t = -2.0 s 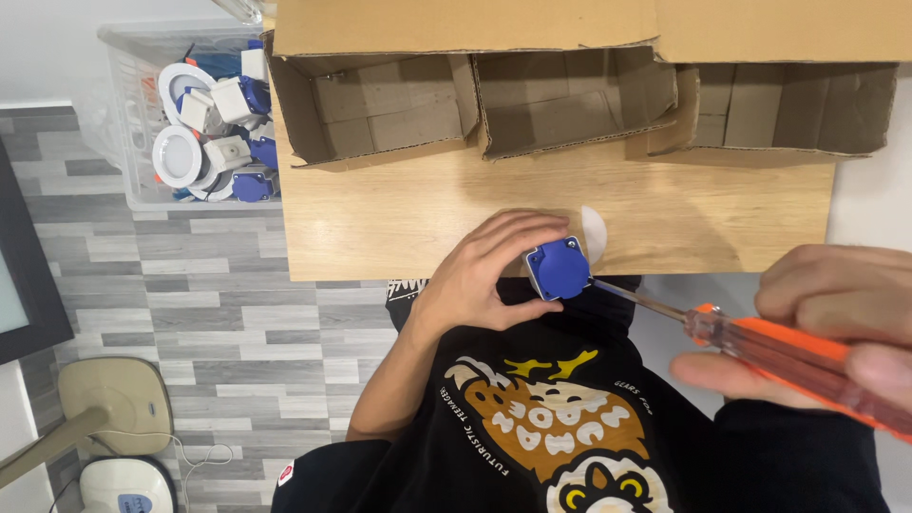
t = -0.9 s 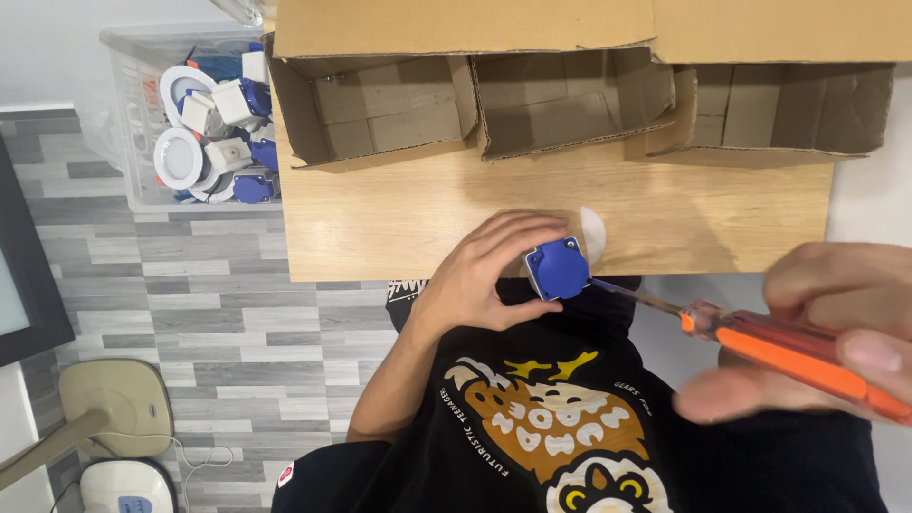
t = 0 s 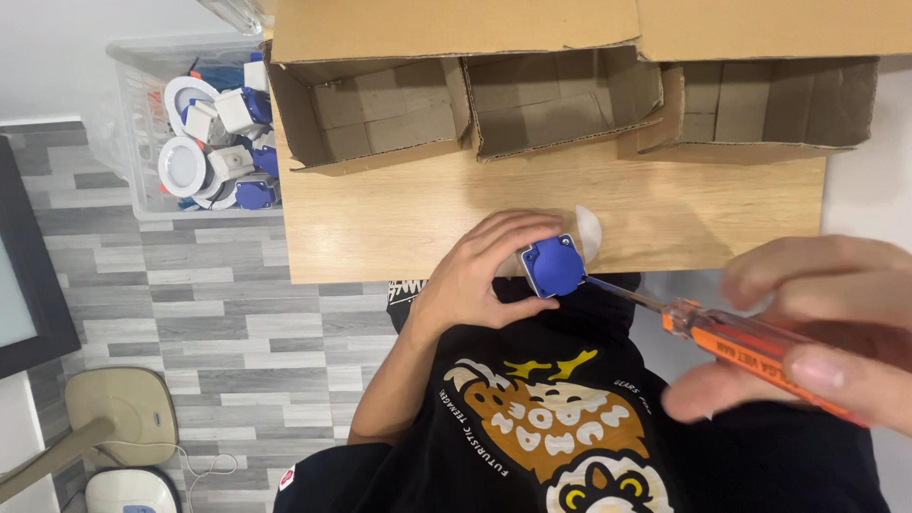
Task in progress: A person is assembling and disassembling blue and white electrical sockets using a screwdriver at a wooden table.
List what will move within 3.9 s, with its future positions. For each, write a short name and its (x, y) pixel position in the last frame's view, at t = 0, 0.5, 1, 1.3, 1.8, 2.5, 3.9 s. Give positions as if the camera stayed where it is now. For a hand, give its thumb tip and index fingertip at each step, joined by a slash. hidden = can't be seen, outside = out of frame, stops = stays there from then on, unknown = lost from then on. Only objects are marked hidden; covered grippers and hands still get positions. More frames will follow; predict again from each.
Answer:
blue and white electrical socket: (551, 266) (552, 270) (551, 272) (551, 271) (553, 266) (549, 261) (550, 246)
orange-handled screwdriver: (727, 335) (721, 330) (709, 328) (710, 310) (721, 309) (717, 277) (675, 165)
left hand: (564, 308)/(561, 232) (564, 310)/(560, 234) (564, 312)/(560, 238) (563, 313)/(560, 237) (567, 311)/(558, 234) (567, 305)/(549, 228) (564, 291)/(528, 214)
right hand: (735, 407)/(774, 333) (803, 355)/(706, 323) (693, 375)/(764, 336) (739, 331)/(749, 303) (671, 333)/(760, 273) (660, 277)/(778, 218) (771, 183)/(730, 165)

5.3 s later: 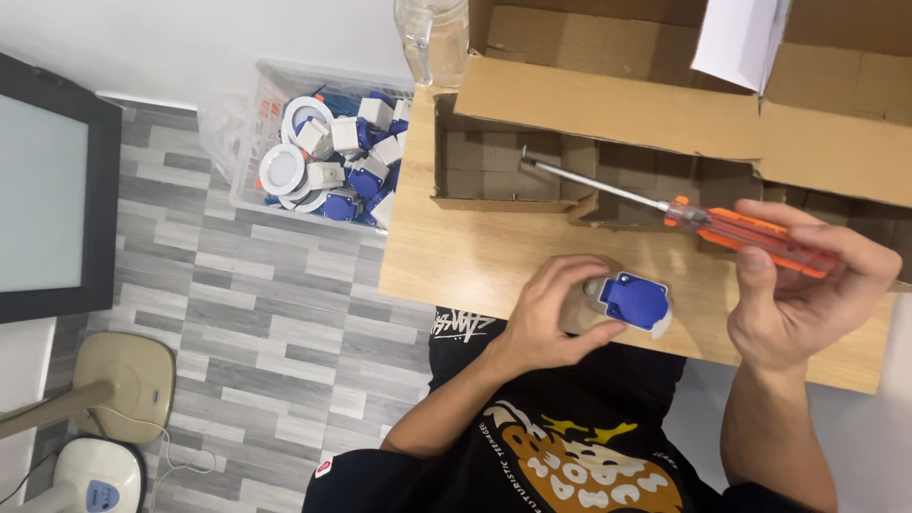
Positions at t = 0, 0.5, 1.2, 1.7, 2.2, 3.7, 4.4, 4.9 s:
blue and white electrical socket: (628, 301) (636, 303) (636, 303) (636, 303) (636, 303) (630, 323) stops
orange-handled screwdriver: (691, 217) (738, 284) (753, 330) (758, 337) (771, 341) (830, 376) (826, 389) (823, 386)
small metal screw: (524, 152) (536, 233) (557, 279) (564, 293) (577, 305) (661, 328) stops
left hand: (623, 331)/(605, 268) (542, 276)/(533, 235) (573, 287)/(565, 272) (567, 297)/(561, 290) (574, 308)/(578, 310) (644, 358)/(653, 296) stops
right hand: (756, 247)/(808, 238) (838, 321)/(878, 301) (862, 365)/(899, 347) (870, 369)/(904, 347) (878, 371)/outside outside/(876, 344) (763, 408)/(848, 402) (817, 420)/(807, 353)

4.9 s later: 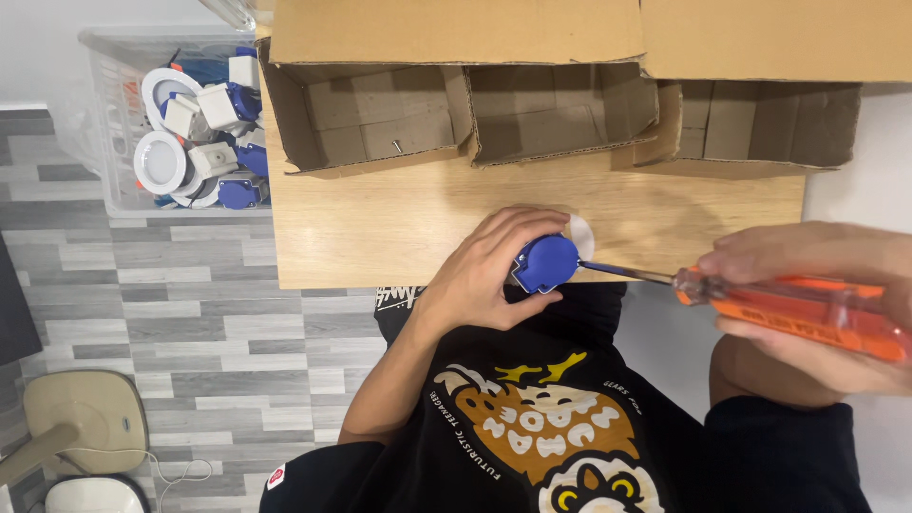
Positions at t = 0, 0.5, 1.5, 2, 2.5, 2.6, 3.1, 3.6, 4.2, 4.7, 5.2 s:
orange-handled screwdriver: (738, 298) (736, 298) (736, 307) (732, 303) (731, 312) (727, 311) (723, 309) (717, 319) (713, 307) (722, 318) (722, 310)
right hand: (735, 333)/(720, 266) (708, 350)/(762, 284) (783, 327)/(710, 263) (684, 348)/(752, 321) (774, 343)/(695, 287) (846, 334)/(707, 299) (729, 351)/(746, 301) (805, 341)/(701, 311) (726, 361)/(750, 301) (768, 338)/(703, 300) (736, 365)/(713, 309)

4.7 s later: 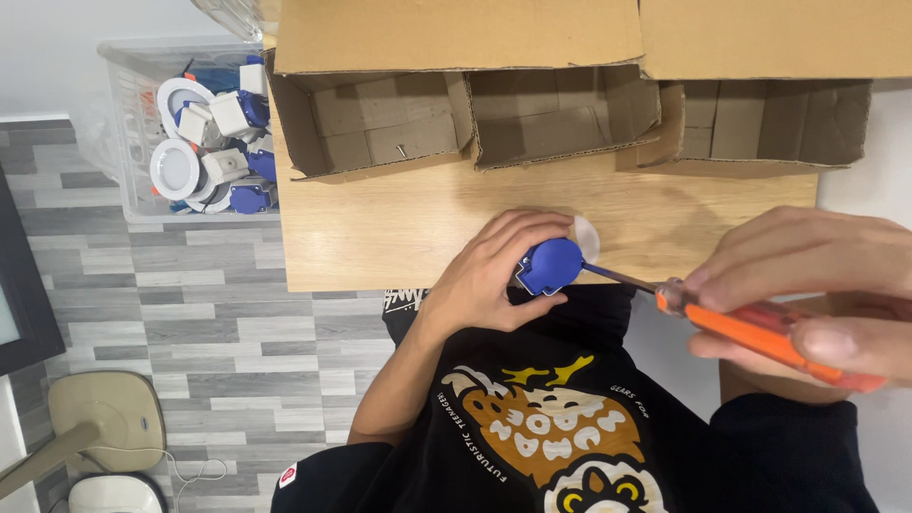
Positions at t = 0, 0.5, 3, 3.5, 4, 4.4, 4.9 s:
blue and white electrical socket: (549, 266) (551, 266) (592, 281) (569, 268) (566, 258) stops
orange-handled screwdriver: (724, 321) (725, 313) hidden hidden (718, 241) (703, 302) (711, 349)
small metal screw: (400, 150) (400, 150) hidden hidden (489, 217) (494, 273) (517, 311)
left hand: (572, 301)/(570, 233) (572, 299)/(570, 233) (570, 279)/(560, 229) (554, 303)/(541, 211) (464, 276)/(461, 219) (494, 305)/(482, 272) (516, 349)/(514, 343)
right hand: (771, 341)/(705, 302) (739, 369)/(716, 312) unknown

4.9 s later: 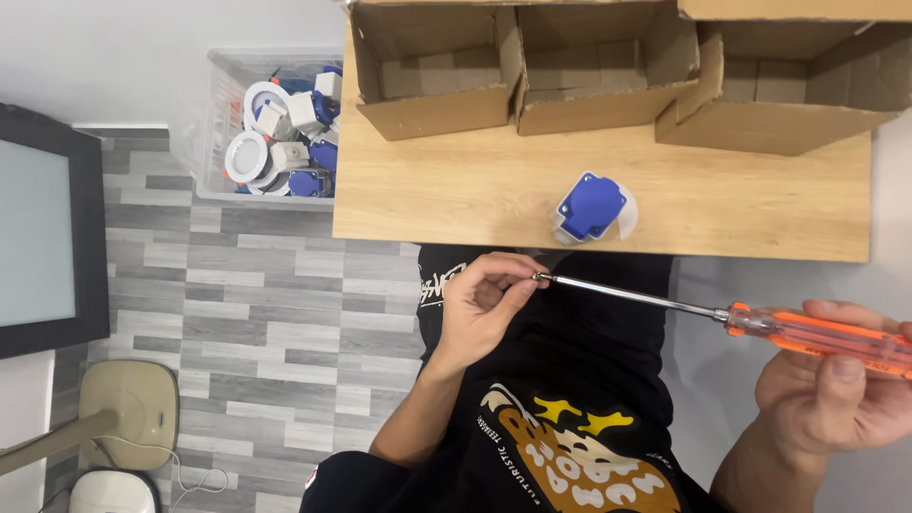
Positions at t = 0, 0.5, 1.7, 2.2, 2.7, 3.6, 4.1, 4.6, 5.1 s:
orange-handled screwdriver: (738, 319) (746, 337) (819, 188) (800, 171) (767, 161) (763, 169) (760, 187) (758, 180) (765, 184)
small metal screw: (537, 276) (553, 298) (629, 225) (630, 222) (627, 221) (628, 223) (634, 219) (626, 226) (637, 223)
left hand: (533, 285)/(531, 275) (547, 302)/(545, 299) (568, 243)/(613, 196) (603, 254)/(608, 195) stops
right hand: (850, 357)/(909, 319) (841, 367)/(898, 345) (910, 171)/(883, 134) (840, 170)/outside (695, 190)/(848, 58) (681, 192)/(819, 68) (762, 210)/(815, 93) (673, 194)/(795, 89) (773, 208)/(836, 94)

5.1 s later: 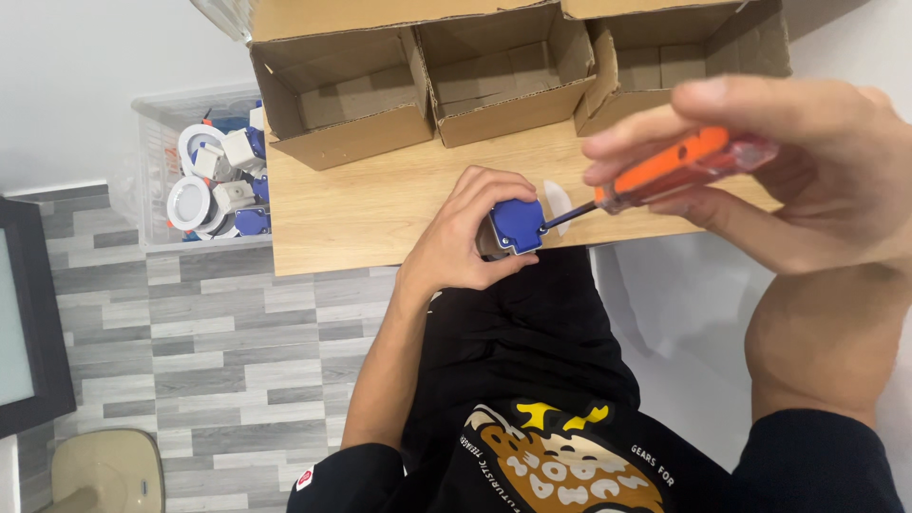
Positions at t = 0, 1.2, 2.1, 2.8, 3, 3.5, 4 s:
orange-handled screwdriver: (648, 178) (646, 174) (639, 175) (624, 189) (638, 186) (637, 193) (626, 181)
small metal screw: (542, 231) (554, 231) (558, 231) (561, 233) (562, 234) (566, 234) hidden
right hand: (667, 197)/(681, 90) (573, 207)/(647, 96) (564, 204)/(634, 109) (610, 209)/(629, 129) (558, 204)/(618, 115) (649, 212)/(631, 125) (537, 222)/(605, 120)

